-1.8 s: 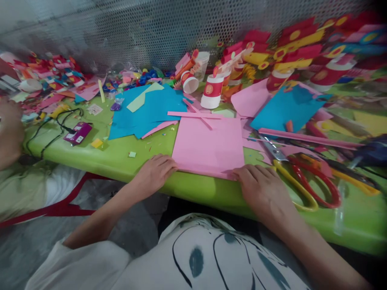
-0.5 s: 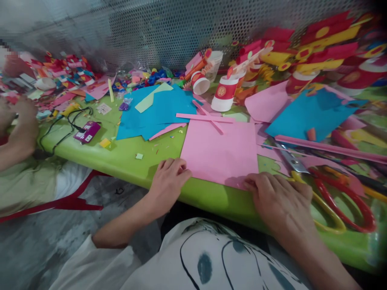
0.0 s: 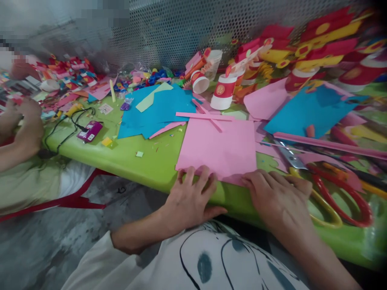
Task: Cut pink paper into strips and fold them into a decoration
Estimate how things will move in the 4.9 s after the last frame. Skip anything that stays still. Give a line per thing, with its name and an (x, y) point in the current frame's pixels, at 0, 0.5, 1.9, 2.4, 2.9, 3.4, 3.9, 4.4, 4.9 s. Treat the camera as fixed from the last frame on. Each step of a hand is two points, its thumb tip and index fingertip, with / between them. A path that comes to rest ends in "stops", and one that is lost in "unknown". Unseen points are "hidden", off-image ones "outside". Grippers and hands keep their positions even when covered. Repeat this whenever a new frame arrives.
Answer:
large pink paper sheet: (218, 150) (219, 147) (222, 149) (220, 148) (219, 150) (219, 149) (218, 149) (220, 148) (226, 150)
yellow and black utility knife: (364, 178) (364, 178) (364, 178) (364, 178) (364, 178) (369, 177) outside (303, 215) (289, 220)
left hand: (223, 209)/(217, 174) (217, 209)/(216, 181) (211, 211)/(207, 175) (249, 226)/(239, 177) (245, 218)/(244, 180) (249, 218)/(243, 178) (239, 208)/(239, 179) (228, 179)/(229, 175) (229, 180)/(232, 178)
right hand: (248, 179)/(246, 181) (216, 197)/(212, 177) (236, 205)/(241, 182) (247, 210)/(248, 188) outside (385, 185)/(383, 168) outside (326, 243)/(321, 219) (313, 243)/(304, 219)

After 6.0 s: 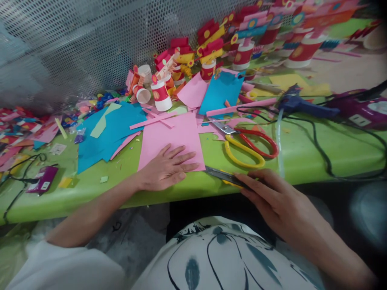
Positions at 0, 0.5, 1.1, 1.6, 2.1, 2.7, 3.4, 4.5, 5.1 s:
large pink paper sheet: (172, 143) (171, 145) (173, 145) (175, 146) (174, 145) (173, 146) (174, 146) (179, 146) (181, 143)
yellow and black utility knife: (233, 180) (231, 181) (234, 181) (234, 182) (233, 183) (230, 187) (217, 186) (215, 182) (217, 177)
left hand: (184, 175)/(200, 165) (191, 179)/(204, 165) (197, 189)/(207, 166) (201, 193)/(210, 167) (201, 194)/(210, 166) (201, 195)/(210, 167) (204, 196)/(211, 165) (176, 177)/(191, 170) (181, 173)/(195, 163)
right hand: (245, 190)/(234, 174) (242, 191)/(233, 175) (250, 193)/(238, 177) (250, 196)/(238, 178) (250, 198)/(241, 181) (244, 201)/(235, 183) (229, 198)/(219, 183) (227, 191)/(217, 176) (229, 184)/(219, 170)

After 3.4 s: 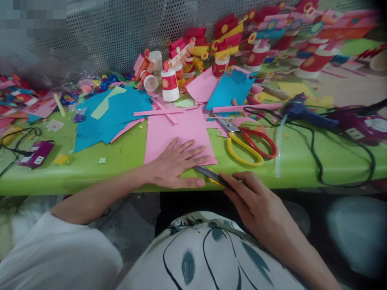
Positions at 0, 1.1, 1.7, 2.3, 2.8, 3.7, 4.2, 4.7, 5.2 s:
yellow and black utility knife: (216, 178) (215, 174) (218, 170) (215, 172) (208, 174) (200, 174) (203, 174) (198, 176) (190, 177)
left hand: (203, 186)/(213, 158) (177, 166)/(192, 161) (183, 163)/(197, 156) (183, 162)/(197, 156) unknown
right hand: (227, 190)/(219, 175) (226, 184)/(218, 169) (229, 178)/(220, 164) (227, 181)/(218, 167) (220, 183)/(211, 170) (211, 182)/(202, 169) (214, 181)/(205, 168) (208, 184)/(199, 170) (201, 184)/(193, 172)

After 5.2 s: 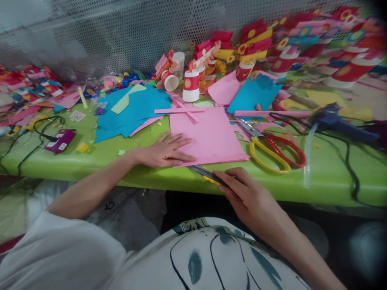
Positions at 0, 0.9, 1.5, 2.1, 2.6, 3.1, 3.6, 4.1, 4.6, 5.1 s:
yellow and black utility knife: (212, 177) (203, 178) (206, 179) (204, 178) (204, 178) (205, 177) (204, 176) (205, 178) (201, 182) (253, 167)
left hand: (182, 165)/(194, 160) (182, 166)/(195, 160) (181, 162)/(194, 159) (177, 166)/(192, 161) (177, 165)/(193, 161) (179, 166)/(193, 161) (175, 170)/(193, 161) (177, 167)/(193, 162) (178, 166)/(192, 162) (182, 164)/(195, 145)
right hand: (224, 186)/(215, 173) (213, 186)/(205, 173) (215, 186)/(206, 173) (215, 185)/(205, 172) (214, 185)/(203, 173) (215, 184)/(206, 171) (215, 183)/(204, 171) (213, 184)/(204, 172) (213, 187)/(202, 175) (260, 179)/(252, 160)

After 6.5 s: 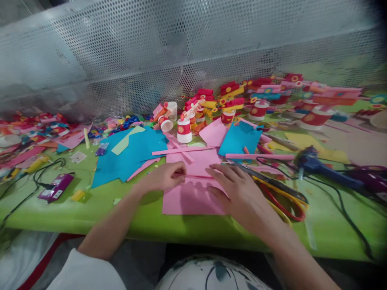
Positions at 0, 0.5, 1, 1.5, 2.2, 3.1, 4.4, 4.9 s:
wide folded pink paper strip: (198, 178) (189, 172) (188, 171) (184, 166) (170, 163) (160, 185) (165, 193) (165, 195)
narrow folded pink paper strip: (179, 151) (179, 151) (179, 151) (179, 151) (179, 151) (194, 150) (195, 146) (189, 152)
left hand: (184, 179)/(184, 178) (178, 170)/(176, 172) (174, 167)/(169, 170) (163, 157)/(157, 160) (180, 169)/(186, 171) (175, 153)/(187, 145) (182, 150)/(177, 152) (184, 154)/(180, 153)
right hand: (213, 184)/(207, 171) (204, 172)/(201, 178) (208, 172)/(211, 182) (214, 174)/(206, 176) (202, 178)/(202, 186) (207, 191)/(198, 192) (212, 199)/(195, 193) (218, 199)/(203, 196)

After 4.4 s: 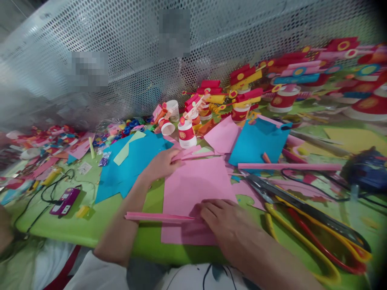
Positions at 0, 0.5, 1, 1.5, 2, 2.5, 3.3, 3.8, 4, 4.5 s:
large pink paper sheet: (198, 195) (197, 205) (199, 210) stops
wide folded pink paper strip: (163, 217) (162, 223) (162, 223) (162, 223) (162, 224) (163, 220) (250, 160) (214, 176) (219, 179) (210, 174)
narrow folded pink paper strip: (197, 157) (191, 164) (190, 160) (185, 151) (185, 155) (191, 155) (159, 174) stops
narrow folded pink paper strip: (184, 154) (186, 154) (175, 150) (175, 150) (175, 150) (180, 153) (184, 156) (161, 168) stops
left hand: (183, 161)/(176, 163) (186, 164)/(181, 162) (183, 163)/(183, 164) (174, 153)/(170, 160) (174, 157)/(174, 156) (176, 158)/(179, 153) (190, 161)/(190, 149) (235, 187)/(244, 187) (230, 182)/(245, 185) (222, 172)/(229, 172)
right hand: (219, 228)/(198, 217) (227, 229)/(207, 225) (220, 228)/(207, 226) (225, 230)/(208, 224) (224, 228)/(208, 223) (224, 229)/(204, 223) (300, 195)/(286, 188) (257, 212)/(255, 211) (265, 219)/(259, 219) (290, 203)/(290, 208)

